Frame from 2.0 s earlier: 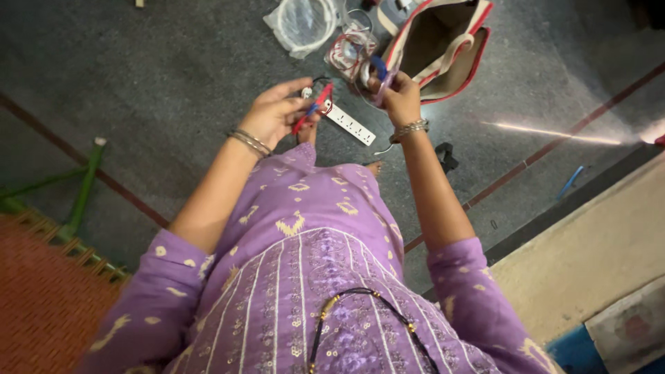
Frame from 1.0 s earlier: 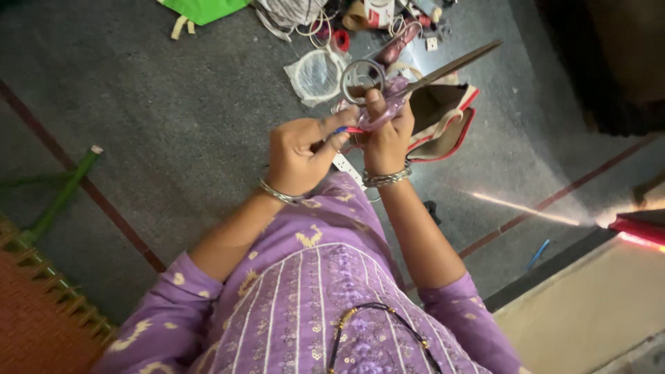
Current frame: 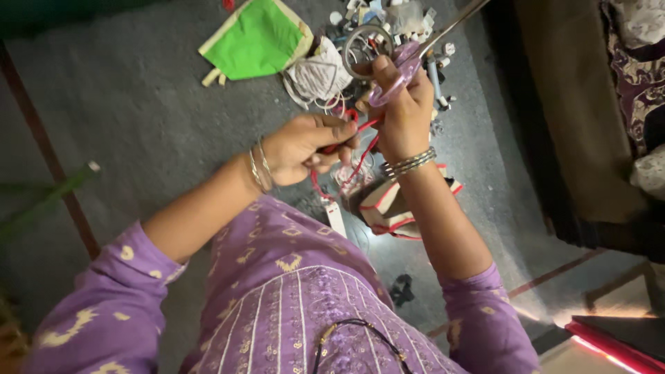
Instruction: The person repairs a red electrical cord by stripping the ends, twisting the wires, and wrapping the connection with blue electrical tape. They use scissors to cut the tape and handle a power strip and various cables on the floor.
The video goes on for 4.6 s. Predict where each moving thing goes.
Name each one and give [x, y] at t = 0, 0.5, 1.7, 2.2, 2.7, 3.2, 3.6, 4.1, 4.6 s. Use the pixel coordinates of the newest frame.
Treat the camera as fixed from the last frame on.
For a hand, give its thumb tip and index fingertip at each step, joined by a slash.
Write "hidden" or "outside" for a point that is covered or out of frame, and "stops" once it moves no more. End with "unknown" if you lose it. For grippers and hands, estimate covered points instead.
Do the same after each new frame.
red electrical cord: [364, 127] outside outside outside outside outside outside outside outside
blue tape roll: [368, 51] outside outside outside outside outside stops
purple-handled scissors: [416, 56] outside outside hidden hidden hidden hidden hidden hidden
white power strip: [336, 218] [267, 146] [194, 8] outside outside outside outside outside outside
left hand: [348, 124]/[350, 146] outside outside outside outside outside outside outside outside
right hand: [383, 58]/[373, 66] outside outside unknown

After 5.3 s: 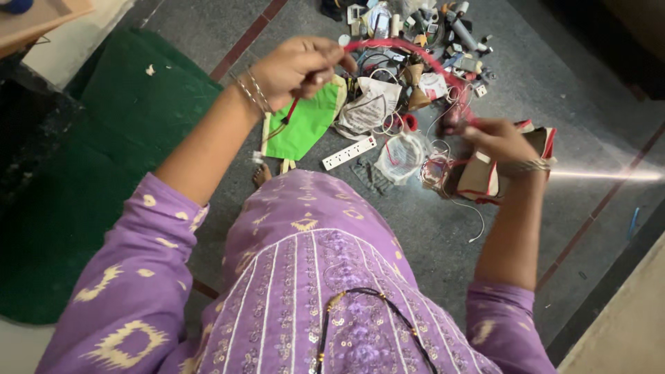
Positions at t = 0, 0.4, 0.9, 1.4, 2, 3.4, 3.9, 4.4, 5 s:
red electrical cord: [397, 44] [378, 50] [419, 71] [351, 100] [363, 120] [267, 55] [224, 27] outside [329, 44]
left hand: [341, 54]/[348, 72] [338, 72]/[335, 89] [321, 93]/[349, 60] [357, 106]/[376, 27] [352, 125]/[348, 113] [133, 67]/[135, 71] [183, 76]/[196, 78] unknown
right hand: [466, 132]/[459, 130] [416, 57]/[415, 69] [516, 85]/[506, 84] [366, 114]/[359, 91] [425, 41]/[418, 48] [409, 64]/[410, 78] outside [372, 73]/[360, 73] [432, 44]/[426, 48]

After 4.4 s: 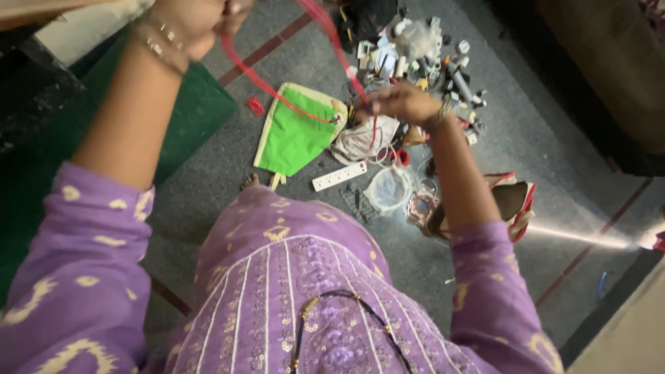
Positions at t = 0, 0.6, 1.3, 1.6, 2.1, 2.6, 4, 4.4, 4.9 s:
red electrical cord: [320, 19] [339, 72] [396, 77] [396, 89] [390, 97] [334, 83] [200, 41] [291, 65] [376, 114]
blue tape roll: outside outside hidden hidden hidden hidden outside [255, 65] [380, 119]
white power strip: [340, 176] [343, 166] [301, 155] [313, 165] [314, 166] [298, 164] [247, 125] [277, 131] [324, 158]
right hand: [374, 105]/[363, 103] [433, 89]/[427, 92] [500, 72]/[493, 81] [502, 87]/[495, 94] [493, 98]/[485, 105] [424, 99]/[417, 95] [217, 20]/[202, 53] [297, 123]/[289, 95] [353, 150]/[369, 131]

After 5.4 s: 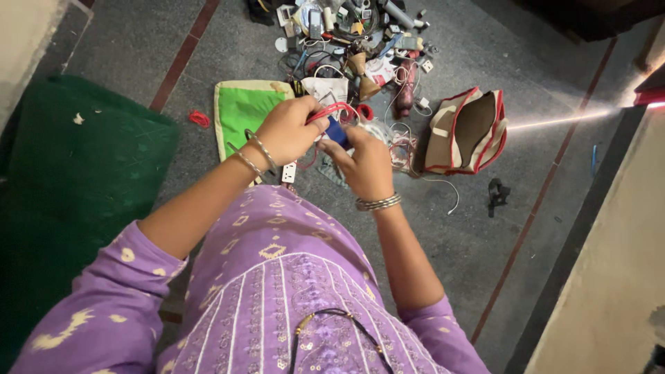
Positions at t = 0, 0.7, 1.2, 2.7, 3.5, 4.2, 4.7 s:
red electrical cord: [330, 109] [342, 90] [337, 82] [339, 110] [337, 112] [334, 116] [344, 115]
blue tape roll: [335, 131] [340, 115] [336, 104] [328, 127] [323, 128] [319, 135] [323, 125]
white power strip: [289, 171] [293, 168] [295, 158] [289, 155] [291, 156] [298, 161] [302, 163]
left hand: [325, 123]/[319, 117] [332, 104]/[323, 100] [330, 95]/[324, 91] [324, 98]/[319, 111] [318, 106]/[316, 99] [317, 120]/[308, 113] [325, 110]/[320, 106]
right hand: [321, 146]/[341, 137] [334, 120]/[342, 136] [332, 115]/[341, 104] [331, 131]/[339, 127] [318, 140]/[334, 128] [317, 145]/[329, 133] [318, 129]/[335, 128]

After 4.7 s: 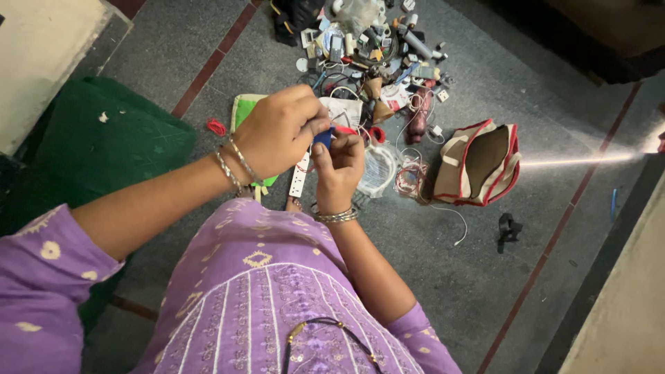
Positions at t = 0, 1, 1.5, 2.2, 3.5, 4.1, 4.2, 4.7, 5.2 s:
red electrical cord: [344, 131] [329, 118] [306, 159] [284, 146] [269, 131] [328, 111] [327, 124] [323, 136] [313, 146]
blue tape roll: [323, 139] [298, 134] [271, 167] [286, 101] [293, 158] [297, 125] [294, 130] [316, 95] [314, 96]
white power strip: [299, 175] [287, 170] [281, 176] [265, 171] [264, 178] [277, 172] [279, 176] [278, 169] [274, 179]
left hand: [324, 124]/[319, 120] [308, 120]/[305, 111] [268, 153]/[278, 144] [249, 152]/[260, 143] [274, 112]/[277, 131] [304, 117]/[298, 101] [301, 124]/[296, 108] [297, 115]/[294, 104] [306, 141]/[313, 143]
right hand: [319, 143]/[337, 144] [321, 166]/[317, 162] [325, 136]/[280, 139] [286, 112]/[275, 86] [296, 170]/[280, 164] [341, 79]/[309, 84] [329, 94]/[298, 102] [313, 111]/[317, 76] [312, 126]/[309, 70]

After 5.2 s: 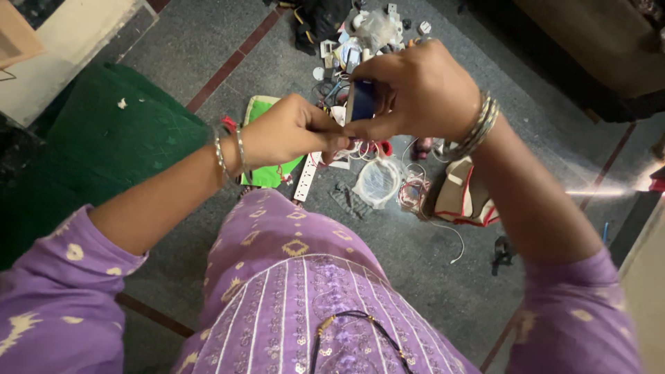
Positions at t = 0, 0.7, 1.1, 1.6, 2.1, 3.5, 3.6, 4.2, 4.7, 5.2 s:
red electrical cord: [348, 149] [344, 146] [313, 140] [204, 113] [133, 109] [235, 131] [247, 135] [262, 136] [271, 140] [267, 132]
blue tape roll: [361, 102] [342, 110] [289, 116] [172, 97] [101, 99] [258, 98] [271, 103] [272, 108] [269, 109] [252, 103]
purple-handled scissors: outside outside outside outside outside [325, 153] [328, 154] [330, 154] [328, 147] [327, 139]
white power strip: [308, 177] [296, 180] [266, 186] [221, 170] [186, 156] [234, 153] [242, 156] [255, 161] [256, 165] [250, 162]
left hand: [343, 143]/[347, 146] [327, 137]/[332, 134] [293, 150]/[296, 145] [195, 131]/[209, 130] [127, 133]/[138, 130] [227, 91]/[243, 131] [240, 92]/[254, 133] [256, 115]/[264, 107] [259, 116]/[269, 114] [243, 109]/[253, 106]
right hand: [355, 129]/[359, 77] [339, 125]/[343, 89] [270, 90]/[293, 107] [106, 41]/[118, 34] [4, 18]/outside [338, 176]/[353, 172] [342, 176]/[357, 172] [349, 175]/[352, 172] [348, 171]/[351, 163] [346, 154]/[351, 150]

